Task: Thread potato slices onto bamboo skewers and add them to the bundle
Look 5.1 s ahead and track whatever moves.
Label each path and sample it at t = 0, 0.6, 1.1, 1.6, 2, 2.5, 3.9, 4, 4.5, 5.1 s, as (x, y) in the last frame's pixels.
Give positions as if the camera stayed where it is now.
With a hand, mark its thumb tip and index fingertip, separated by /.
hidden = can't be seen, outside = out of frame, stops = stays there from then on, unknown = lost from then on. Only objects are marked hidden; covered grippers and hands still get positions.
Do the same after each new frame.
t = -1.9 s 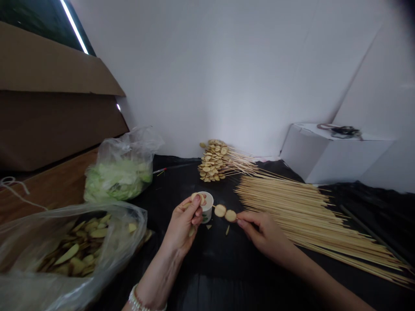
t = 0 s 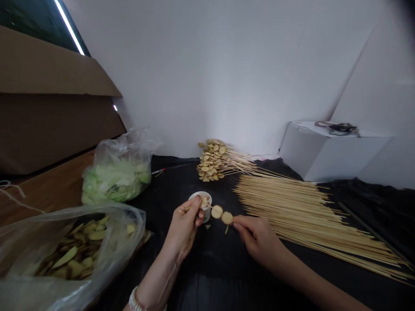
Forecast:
round potato slice: (204, 202) (203, 203) (191, 199) (200, 202) (198, 201) (200, 202) (203, 205) stops
left hand: (204, 197)/(209, 204) (205, 198)/(209, 206) (193, 194)/(199, 200) (200, 196)/(205, 203) (197, 196)/(203, 202) (199, 196)/(205, 203) (206, 200)/(208, 209) (206, 200)/(208, 210) (207, 201)/(210, 209) (208, 202)/(211, 212)

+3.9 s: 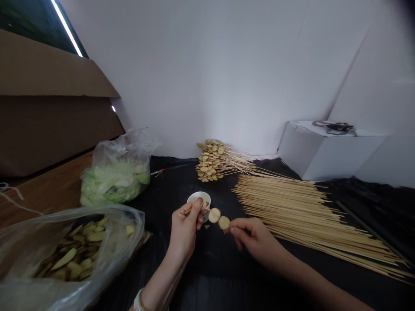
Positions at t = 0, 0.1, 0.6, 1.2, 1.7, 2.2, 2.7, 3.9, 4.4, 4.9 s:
bamboo skewer with round potato slices: (224, 222) (224, 222) (224, 223) (225, 222) (225, 219) (239, 197) (249, 189) hidden hidden hidden
round potato slice: (202, 205) (202, 205) (204, 205) (204, 206) (204, 203) (224, 182) (234, 177) hidden hidden hidden
left hand: (204, 200)/(207, 209) (205, 201)/(207, 210) (206, 201)/(209, 209) (206, 202)/(210, 212) (209, 204)/(211, 216) (235, 224)/(242, 233) (240, 233)/(247, 243) unknown
right hand: (232, 228)/(233, 243) (231, 227)/(233, 244) (231, 228)/(232, 244) (231, 228)/(234, 244) (232, 224)/(236, 240) (243, 203)/(242, 207) (252, 193)/(252, 196) (216, 227)/(205, 230) unknown

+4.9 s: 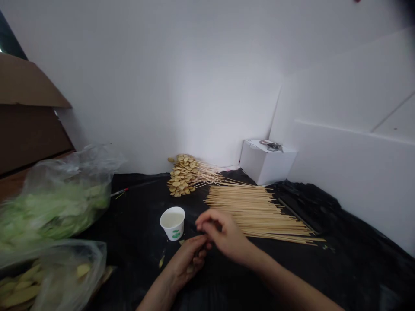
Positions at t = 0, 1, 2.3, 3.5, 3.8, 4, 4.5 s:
bamboo skewer: hidden hidden (226, 208) (223, 240) (229, 238) (236, 241) (248, 257)
small potato slice: hidden hidden hidden hidden (204, 235) (201, 231) (197, 226)
handful of potato slices: hidden (184, 261) (189, 250) (193, 261) (190, 265) (188, 261) (188, 258)
left hand: (208, 235)/(212, 238) (198, 229)/(201, 227) (185, 221)/(205, 221) (199, 228)/(205, 237) (203, 234)/(204, 233) (200, 232)/(200, 230) (195, 228)/(196, 226)
right hand: (208, 225)/(198, 226) (240, 196)/(239, 197) (220, 208)/(215, 207) (207, 238)/(199, 239) (210, 236)/(205, 228) (217, 234)/(212, 230) (229, 248)/(216, 237)

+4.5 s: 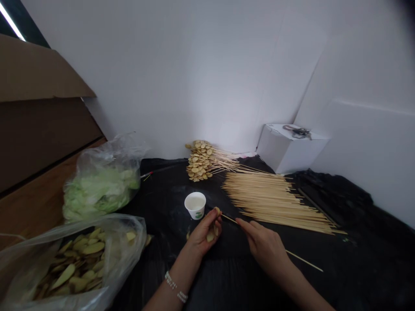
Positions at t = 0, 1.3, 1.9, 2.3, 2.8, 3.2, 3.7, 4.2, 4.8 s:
bamboo skewer: (266, 240) (266, 243) (267, 246) (268, 246) (265, 249) (256, 241) (251, 240) (245, 232) (246, 235)
small potato slice: (217, 210) (218, 211) (218, 212) (219, 213) (219, 214) (223, 216) (226, 219) (224, 211) (221, 219)
handful of potato slices: (211, 235) (213, 232) (213, 233) (216, 233) (216, 233) (219, 234) (219, 237) stops
left hand: (216, 211)/(216, 210) (219, 212)/(217, 211) (221, 214)/(219, 215) (224, 215)/(221, 217) (224, 215)/(222, 219) (227, 217)/(224, 221) (229, 220)/(225, 224) (213, 208)/(232, 213) (212, 209)/(230, 213)
right hand: (248, 231)/(236, 220) (246, 233)/(234, 222) (245, 235)/(233, 223) (243, 233)/(234, 224) (241, 233)/(234, 233) (234, 224)/(232, 232) (234, 226)/(232, 233) (229, 222)/(226, 224) (226, 229)/(222, 229)

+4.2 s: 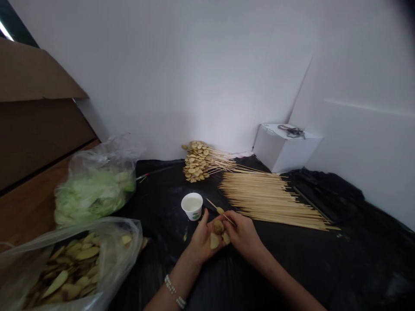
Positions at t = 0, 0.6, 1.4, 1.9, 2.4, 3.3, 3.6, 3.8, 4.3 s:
bamboo skewer: (241, 232) (243, 235) (253, 229) (269, 244) (268, 245) (269, 247) (267, 247) (267, 247) (263, 250)
small potato slice: (220, 211) (218, 219) (231, 210) (239, 227) (236, 228) (236, 228) (233, 228) stops
half-round potato slice: (218, 227) (218, 222) (219, 215) (218, 212) stops
left hand: (210, 209)/(229, 213) (209, 209)/(227, 213) (219, 217)/(219, 213) (216, 215)/(217, 210) stops
right hand: (226, 222)/(222, 224) (223, 229)/(219, 230) (238, 217)/(233, 221) (252, 235)/(241, 231) (249, 236)/(239, 232) (252, 238)/(241, 231) (250, 239)/(238, 231) (250, 239)/(238, 231) (247, 242)/(235, 232)

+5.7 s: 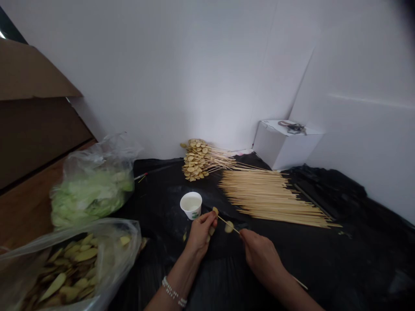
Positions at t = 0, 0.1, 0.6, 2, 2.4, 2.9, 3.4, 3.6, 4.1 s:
bamboo skewer: (259, 250) (261, 249) (262, 246) (257, 246) (248, 238) (250, 235) (250, 233) (250, 230) (235, 243)
small potato slice: (229, 227) (229, 227) (230, 226) (228, 226) (224, 222) (225, 221) (227, 217) (229, 214) (213, 224)
half-round potato slice: (215, 211) (215, 212) (217, 213) (219, 213) (218, 214) (219, 214) (222, 211) (225, 207) (207, 217)
left hand: (217, 213)/(218, 216) (218, 213)/(218, 216) (220, 213)/(221, 219) (222, 216)/(225, 221) (222, 215)/(222, 216) (222, 214)/(224, 218) (219, 212)/(223, 216) (217, 222)/(221, 208) (203, 207)/(220, 207)
right hand: (246, 238)/(241, 243) (246, 237)/(241, 243) (245, 234)/(242, 243) (239, 231)/(238, 243) (233, 227)/(230, 234) (237, 228)/(230, 225) (237, 224)/(232, 224) (238, 220)/(234, 223) (215, 241)/(216, 239)

